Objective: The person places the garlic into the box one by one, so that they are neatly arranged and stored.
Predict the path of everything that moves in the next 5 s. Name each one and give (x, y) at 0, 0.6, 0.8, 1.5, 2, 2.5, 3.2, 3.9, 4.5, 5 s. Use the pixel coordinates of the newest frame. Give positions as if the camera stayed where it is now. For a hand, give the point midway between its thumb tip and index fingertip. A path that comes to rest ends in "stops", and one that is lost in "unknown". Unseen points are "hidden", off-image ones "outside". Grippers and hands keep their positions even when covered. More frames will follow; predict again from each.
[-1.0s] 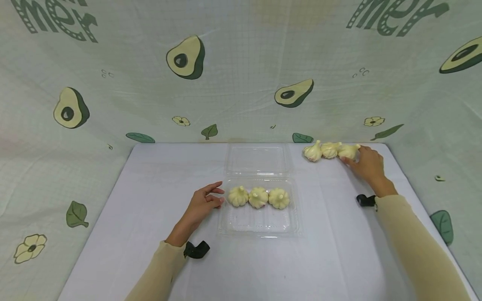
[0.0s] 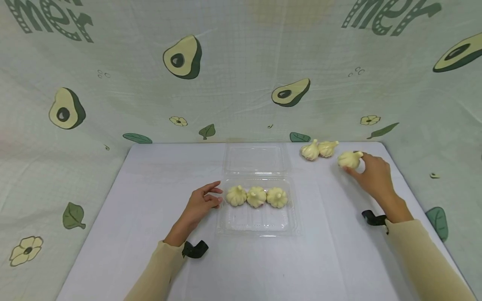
white garlic bulb: (349, 161) (328, 168) (319, 172) (292, 185) (270, 194) (252, 205) (242, 212) (236, 217) stops
right hand: (357, 162) (333, 170) (324, 175) (296, 188) (273, 198) (253, 208) (242, 216) (236, 221) stops

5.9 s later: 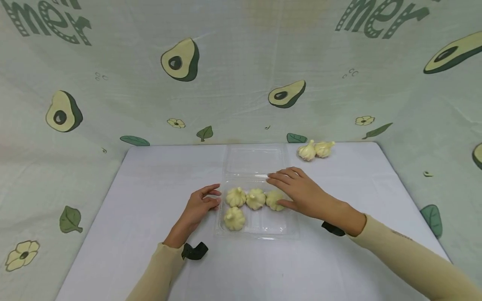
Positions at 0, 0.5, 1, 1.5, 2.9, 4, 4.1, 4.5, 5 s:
right hand: (274, 194) (305, 179) (323, 171) (331, 165) (328, 149) (325, 147) (325, 147) (327, 149) (339, 152)

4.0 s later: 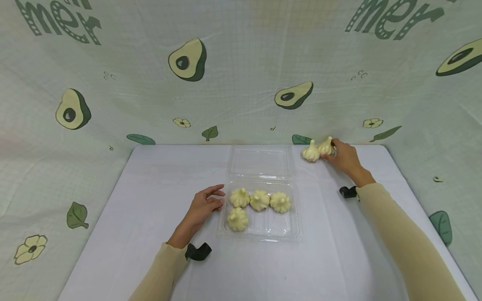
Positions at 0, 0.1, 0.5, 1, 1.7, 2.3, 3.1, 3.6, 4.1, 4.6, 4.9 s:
white garlic bulb: (326, 148) (326, 148) (326, 149) (339, 150) (312, 171) (280, 200) (262, 219) (259, 223) stops
right hand: (331, 149) (331, 149) (333, 151) (346, 154) (322, 177) (286, 204) (265, 224) (262, 226) (261, 227) (264, 225) (273, 216)

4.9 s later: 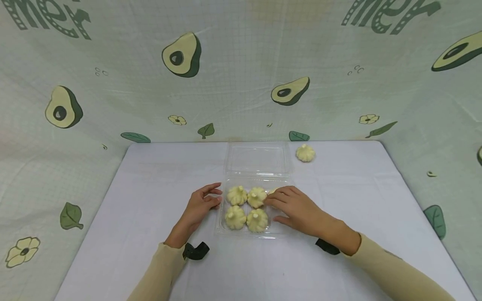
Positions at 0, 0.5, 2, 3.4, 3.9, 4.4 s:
right hand: (271, 214) (304, 180) (312, 153) (308, 153) (310, 156) (315, 159)

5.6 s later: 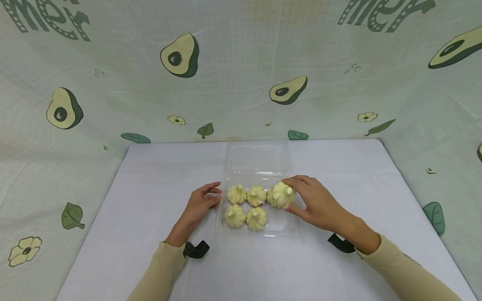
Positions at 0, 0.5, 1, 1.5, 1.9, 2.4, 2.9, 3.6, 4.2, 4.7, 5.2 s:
white garlic bulb: (283, 195) (279, 205) (279, 210) (279, 215) stops
right hand: (286, 198) (281, 209) (281, 213) (280, 219) (280, 220) (281, 220) (281, 220) (281, 221) (283, 218) (293, 192) (298, 179)

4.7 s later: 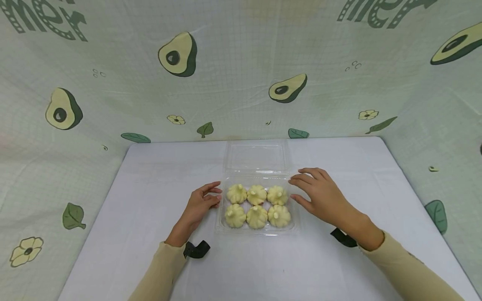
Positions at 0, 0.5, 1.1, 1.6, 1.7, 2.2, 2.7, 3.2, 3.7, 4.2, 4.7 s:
right hand: (293, 191) (298, 178) (297, 171) (294, 172) stops

